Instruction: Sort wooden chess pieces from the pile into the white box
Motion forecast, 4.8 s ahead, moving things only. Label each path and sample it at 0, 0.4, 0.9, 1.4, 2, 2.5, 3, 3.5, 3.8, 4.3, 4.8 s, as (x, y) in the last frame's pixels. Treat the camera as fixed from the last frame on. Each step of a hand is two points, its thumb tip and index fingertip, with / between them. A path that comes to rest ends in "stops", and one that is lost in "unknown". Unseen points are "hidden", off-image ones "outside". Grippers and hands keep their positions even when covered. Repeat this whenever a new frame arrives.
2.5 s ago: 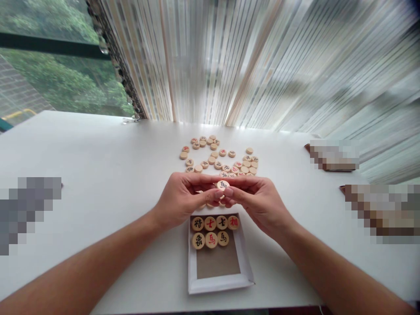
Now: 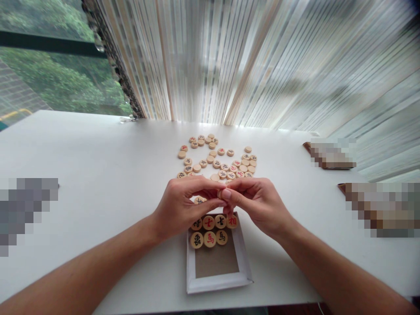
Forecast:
left hand: (227, 203)/(228, 191) (223, 200)/(225, 183) (222, 196)/(225, 177) (222, 199)/(227, 181) (224, 198)/(218, 181) (226, 198)/(222, 180) (224, 197)/(220, 179) (225, 192)/(221, 186) (224, 194)/(223, 182) (225, 203)/(226, 189) (227, 207)/(229, 193)
right hand: (219, 198)/(219, 202) (221, 199)/(213, 188) (221, 199)/(221, 179) (224, 187)/(222, 185) (220, 201)/(220, 179) (222, 197)/(220, 179) (222, 195)/(222, 177) (220, 191)/(217, 186) (224, 186)/(218, 194) (215, 208)/(221, 200) (221, 194)/(225, 205)

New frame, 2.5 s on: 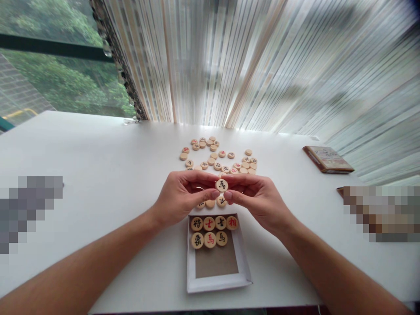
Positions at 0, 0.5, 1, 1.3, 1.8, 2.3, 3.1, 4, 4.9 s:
round wooden chess piece with black horse character: (222, 186) (222, 186) (221, 188) (222, 188) (224, 196) (224, 199) (224, 199) (225, 196) (224, 201)
left hand: (226, 199)/(223, 181) (225, 198)/(221, 180) (226, 194)/(222, 188) (225, 196)/(224, 184) (226, 204)/(227, 190) (227, 208)/(230, 194) (228, 208)/(229, 194) (227, 209)/(227, 188) (220, 200)/(224, 200)
right hand: (223, 198)/(221, 180) (223, 196)/(223, 178) (221, 192)/(218, 188) (225, 187)/(219, 195) (216, 209)/(222, 201) (222, 195)/(226, 206) (218, 200)/(222, 206) (224, 197)/(222, 201) (222, 210)/(218, 199)

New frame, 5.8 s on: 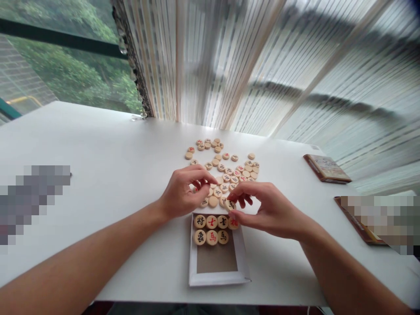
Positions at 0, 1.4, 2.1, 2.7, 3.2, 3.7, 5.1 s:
round wooden chess piece with black horse character: (230, 205) (224, 235) stops
left hand: (207, 184)/(218, 186) (208, 183)/(217, 188) (202, 173)/(209, 174) (198, 164)/(202, 162) stops
right hand: (229, 212)/(231, 206) (228, 239)/(230, 245) (238, 201)/(243, 210) (246, 178)/(250, 189) (248, 176)/(250, 186) (247, 177)/(252, 190) (245, 180)/(251, 191)

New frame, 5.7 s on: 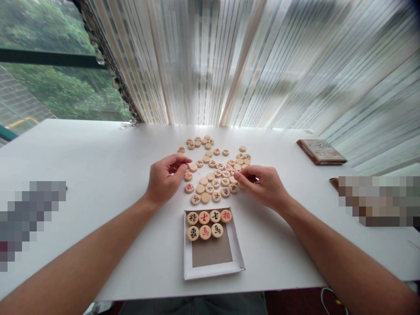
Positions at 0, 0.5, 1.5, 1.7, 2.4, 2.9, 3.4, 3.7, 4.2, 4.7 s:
round wooden chess piece with red chariot character: (217, 151) (217, 151) (217, 151) (217, 151) (217, 151) (217, 151) (217, 151) (216, 153) (216, 154) (219, 143)
left hand: (187, 165)/(191, 163) (186, 165)/(191, 163) (186, 165)/(191, 163) (186, 165)/(191, 162) (165, 150)/(169, 146) (172, 156)/(177, 154) (171, 155)/(174, 151) (171, 154)/(174, 151) unknown
right hand: (234, 174)/(242, 186) (234, 174)/(242, 186) (233, 175)/(243, 186) (234, 175)/(241, 186) (247, 162)/(247, 170) (233, 160)/(232, 159) (218, 153)/(217, 148) (215, 155)/(216, 150) (215, 153)/(217, 152) (217, 144)/(219, 143)

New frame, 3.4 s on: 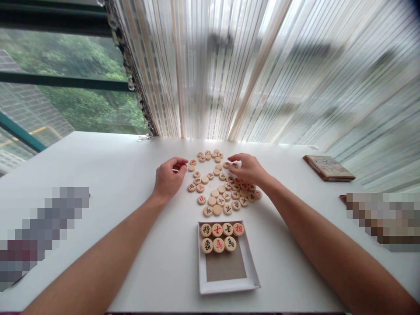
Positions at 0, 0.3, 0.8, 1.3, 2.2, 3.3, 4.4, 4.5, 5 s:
round wooden chess piece with red chariot character: (226, 165) (226, 165) (227, 167) (231, 157) (221, 190) (225, 191) stops
right hand: (228, 166)/(227, 161) (225, 167)/(226, 163) (225, 166)/(226, 165) (228, 158)/(230, 157) (216, 198)/(220, 192) (226, 198)/(226, 191) (230, 193)/(229, 188) (231, 192)/(229, 187) (229, 191)/(225, 186)

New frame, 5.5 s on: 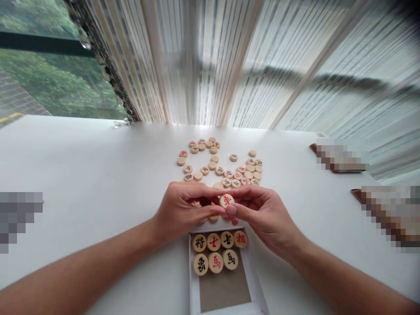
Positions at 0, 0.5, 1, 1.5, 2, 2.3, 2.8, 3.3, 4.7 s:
round wooden chess piece with red chariot character: (227, 202) (230, 206) (227, 203) (228, 198) (227, 193) (226, 194) (227, 198) (230, 204) (229, 202)
left hand: (233, 212)/(231, 195) (229, 215)/(235, 204) (227, 207)/(230, 201) (223, 201)/(231, 195) (225, 203)/(230, 184) (226, 206)/(229, 187) (228, 211)/(230, 192) (230, 214)/(234, 205) (228, 211)/(229, 197)
right hand: (224, 213)/(224, 195) (221, 219)/(227, 205) (225, 210)/(227, 198) (228, 201)/(225, 193) (230, 194)/(225, 184) (228, 200)/(222, 187) (223, 212)/(223, 193) (220, 216)/(227, 207) (223, 222)/(226, 198)

